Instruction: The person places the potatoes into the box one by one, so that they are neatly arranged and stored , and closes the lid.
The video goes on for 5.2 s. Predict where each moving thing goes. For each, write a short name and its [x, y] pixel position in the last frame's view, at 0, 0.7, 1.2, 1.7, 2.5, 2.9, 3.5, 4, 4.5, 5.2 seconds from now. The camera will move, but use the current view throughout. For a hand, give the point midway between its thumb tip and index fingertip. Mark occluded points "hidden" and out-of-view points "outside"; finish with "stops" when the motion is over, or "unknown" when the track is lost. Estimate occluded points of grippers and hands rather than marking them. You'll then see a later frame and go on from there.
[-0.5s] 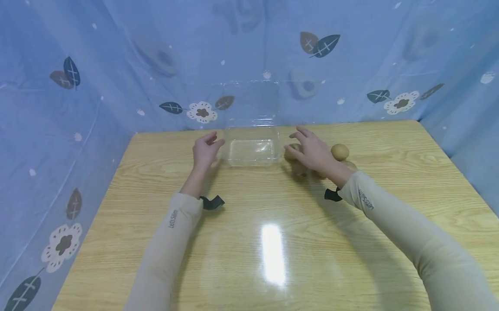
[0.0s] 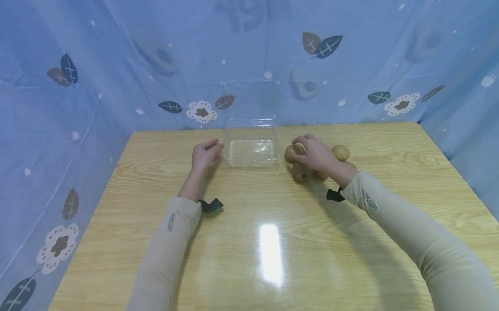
round tan potato: [292, 154] [292, 153] [291, 152] [292, 154] [284, 141] [259, 138] [242, 142] [239, 144] stops
left hand: [220, 142] [224, 144] [223, 143] [223, 143] [223, 143] [224, 143] [229, 145] stops
right hand: [294, 148] [292, 152] [290, 154] [290, 154] [280, 142] [255, 139] [238, 144] stops

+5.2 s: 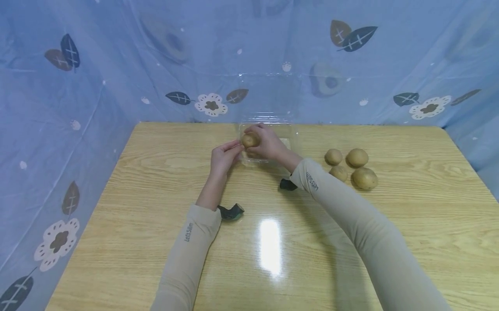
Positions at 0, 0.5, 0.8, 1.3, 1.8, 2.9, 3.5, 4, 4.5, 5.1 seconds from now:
small oval potato: [334, 156] [334, 156] [334, 156] [334, 156] [334, 156] [334, 156] [332, 155] [329, 139] [291, 132] [270, 139]
right hand: [247, 141] [250, 137] [264, 137] [302, 154] [331, 165] [340, 158] [332, 155] [328, 140] [290, 133] [269, 140]

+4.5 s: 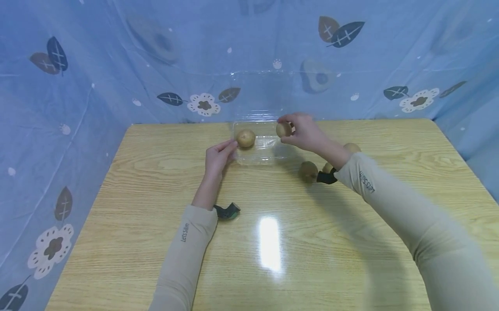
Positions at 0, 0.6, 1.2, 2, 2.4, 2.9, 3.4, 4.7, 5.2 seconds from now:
small oval potato: [283, 130] [263, 137] stops
smooth round potato: [347, 153] [347, 153] [347, 153] [347, 153] [347, 153] [347, 153] [347, 153] [347, 153] [339, 139]
right hand: [282, 131] [263, 138] [258, 135] [265, 136] [280, 156] [310, 155] [347, 152] [346, 152] [338, 137]

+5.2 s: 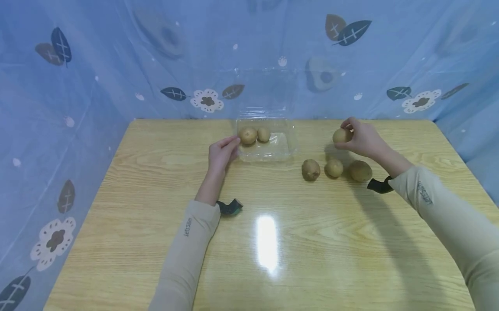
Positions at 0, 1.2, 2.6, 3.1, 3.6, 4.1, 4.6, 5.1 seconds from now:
smooth round potato: [342, 137] [277, 133] stops
right hand: [342, 136] [277, 135] [277, 128] [295, 137] [307, 153] [306, 165] [306, 173] [305, 171]

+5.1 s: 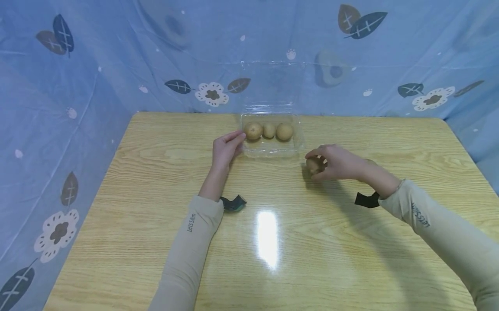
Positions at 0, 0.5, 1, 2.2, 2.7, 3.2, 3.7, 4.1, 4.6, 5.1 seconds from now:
darker blemished potato: [315, 165] [287, 152] [265, 141] [255, 141] [251, 143] [250, 144] [259, 145] stops
right hand: [312, 169] [283, 154] [261, 139] [251, 139] [249, 139] [255, 137] [270, 132] [294, 158] [327, 161] [347, 163]

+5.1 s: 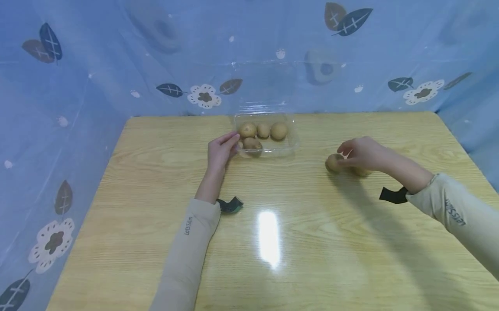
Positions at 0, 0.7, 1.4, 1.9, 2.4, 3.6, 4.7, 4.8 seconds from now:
small yellowish potato: [334, 163] [334, 162] [296, 138] [276, 134] [267, 139] [263, 142] stops
right hand: [340, 160] [334, 161] [297, 137] [274, 135] [266, 139] [289, 129] [357, 167] [363, 166]

